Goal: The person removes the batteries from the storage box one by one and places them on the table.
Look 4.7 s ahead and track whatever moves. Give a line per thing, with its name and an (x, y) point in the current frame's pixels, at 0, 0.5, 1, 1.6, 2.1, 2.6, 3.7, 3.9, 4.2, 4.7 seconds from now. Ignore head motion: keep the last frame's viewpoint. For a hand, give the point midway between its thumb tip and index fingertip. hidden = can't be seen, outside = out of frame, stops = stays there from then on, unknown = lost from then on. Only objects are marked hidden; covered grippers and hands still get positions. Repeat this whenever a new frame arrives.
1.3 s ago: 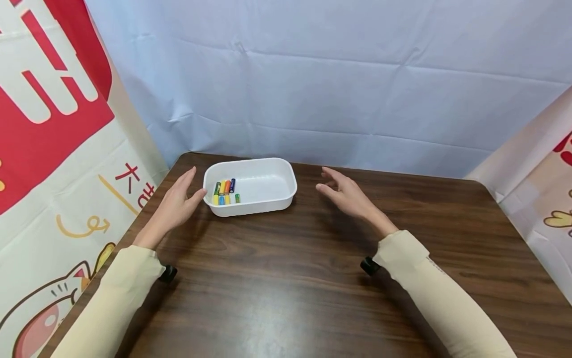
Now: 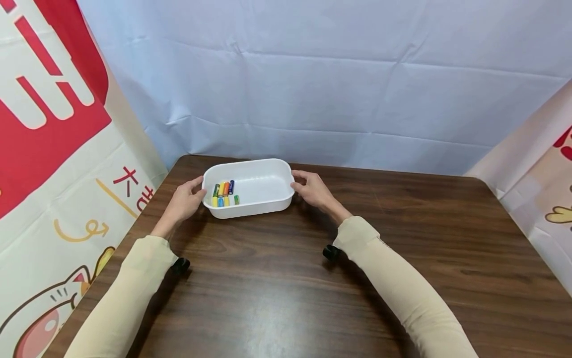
white plastic storage box: (248, 187) (249, 188) (249, 194) (252, 204) (255, 213) (259, 223) (264, 239) stops
light green battery: (237, 200) (237, 201) (238, 207) (240, 217) (242, 228) (246, 238) (249, 254) stops
dark blue battery: (231, 187) (232, 188) (232, 193) (236, 201) (238, 209) (243, 217) (248, 230) stops
yellow battery: (226, 201) (227, 202) (227, 209) (228, 218) (231, 227) (233, 238) (237, 253) stops
orange battery: (226, 189) (226, 190) (227, 195) (229, 203) (233, 210) (236, 219) (241, 232) stops
left hand: (211, 182) (212, 184) (212, 189) (213, 197) (215, 205) (219, 214) (223, 227) (223, 229) stops
right hand: (297, 178) (299, 179) (301, 186) (305, 197) (311, 210) (317, 224) (325, 244) (326, 247) (327, 249) (308, 234)

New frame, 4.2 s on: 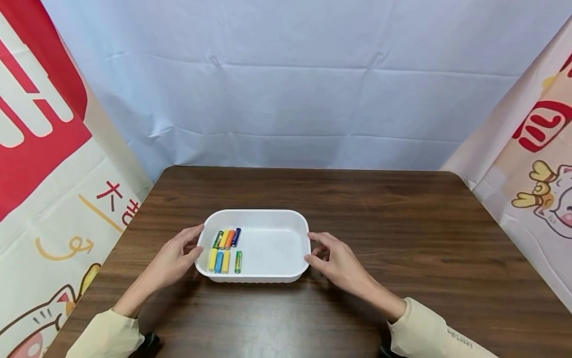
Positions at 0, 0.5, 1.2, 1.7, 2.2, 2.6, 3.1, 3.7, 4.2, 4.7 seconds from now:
light green battery: (239, 262) (239, 262) (239, 262) (239, 262) (239, 260) (239, 259) (243, 257) (279, 211) (339, 188) (331, 226)
right hand: (312, 247) (294, 233) (254, 250) (246, 256) (244, 259) (243, 260) (249, 262) (285, 216) (343, 192) (337, 226)

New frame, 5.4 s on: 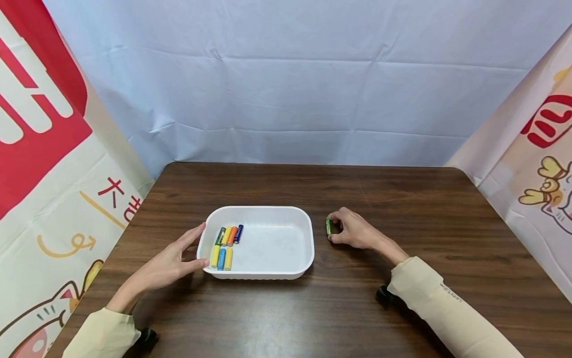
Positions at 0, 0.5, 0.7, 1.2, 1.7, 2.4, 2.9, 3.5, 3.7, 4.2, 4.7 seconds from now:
dark blue battery: (239, 234) (239, 234) (239, 234) (239, 234) (239, 234) (239, 234) (239, 234) (239, 234) (239, 234) (238, 234) (244, 214)
right hand: (334, 229) (333, 227) (334, 227) (334, 227) (334, 227) (330, 214) (265, 216) (248, 232) (246, 235) (246, 241) (251, 219)

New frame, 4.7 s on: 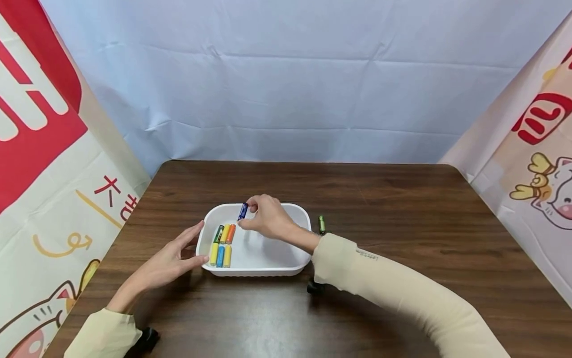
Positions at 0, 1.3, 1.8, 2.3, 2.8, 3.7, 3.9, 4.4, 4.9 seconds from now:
dark blue battery: (243, 212) (334, 224) stops
right hand: (250, 217) (341, 225) (340, 224) (337, 218) (288, 216) (236, 251) (235, 254) (234, 260) (233, 261)

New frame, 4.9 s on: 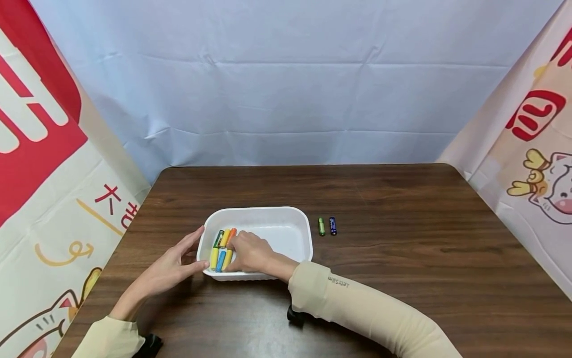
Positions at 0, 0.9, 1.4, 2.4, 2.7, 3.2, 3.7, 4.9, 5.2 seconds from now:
yellow battery: (228, 260) (230, 257) (259, 225) (350, 221) (345, 224) stops
right hand: (234, 265) (235, 261) (265, 231) (355, 220) (350, 224) (349, 224) (350, 224) (292, 209) (266, 220)

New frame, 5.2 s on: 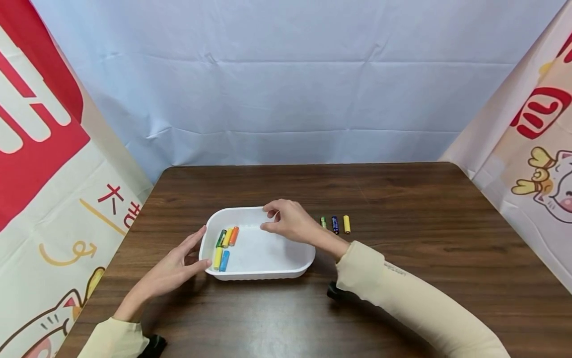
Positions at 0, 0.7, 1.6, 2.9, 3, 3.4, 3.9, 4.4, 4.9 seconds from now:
orange battery: (234, 236) (234, 236) (235, 234) (274, 209) (286, 204) (341, 191) (361, 220) (359, 225) (358, 225)
right hand: (268, 220) (246, 240) (242, 241) (281, 213) (292, 208) (345, 196) (365, 220) stops

